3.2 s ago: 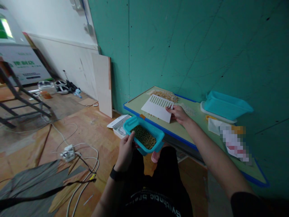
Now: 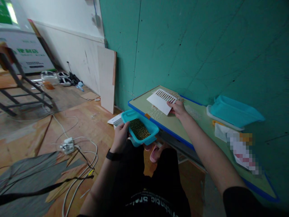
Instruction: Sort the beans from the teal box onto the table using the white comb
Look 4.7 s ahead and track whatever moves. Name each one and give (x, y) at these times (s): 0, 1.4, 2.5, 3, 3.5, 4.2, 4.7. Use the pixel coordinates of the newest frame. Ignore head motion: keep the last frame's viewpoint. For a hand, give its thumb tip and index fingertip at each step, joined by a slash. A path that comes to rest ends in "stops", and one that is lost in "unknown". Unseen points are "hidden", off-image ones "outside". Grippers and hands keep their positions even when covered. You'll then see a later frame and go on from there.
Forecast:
white slotted comb: (162, 100) (157, 102) (154, 102) (152, 102) (151, 104) stops
right hand: (166, 103)/(168, 101) (162, 104)/(163, 104) (158, 104)/(160, 104) (157, 104)/(159, 104) (156, 105)/(158, 106) stops

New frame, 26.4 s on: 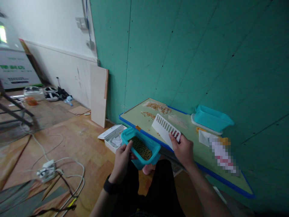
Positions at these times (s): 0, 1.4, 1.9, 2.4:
white slotted comb: (166, 130) (181, 120) (179, 120) (176, 120)
right hand: (170, 134)/(172, 139) (189, 119)/(190, 123) (186, 120)/(186, 122) (183, 120)/(183, 122)

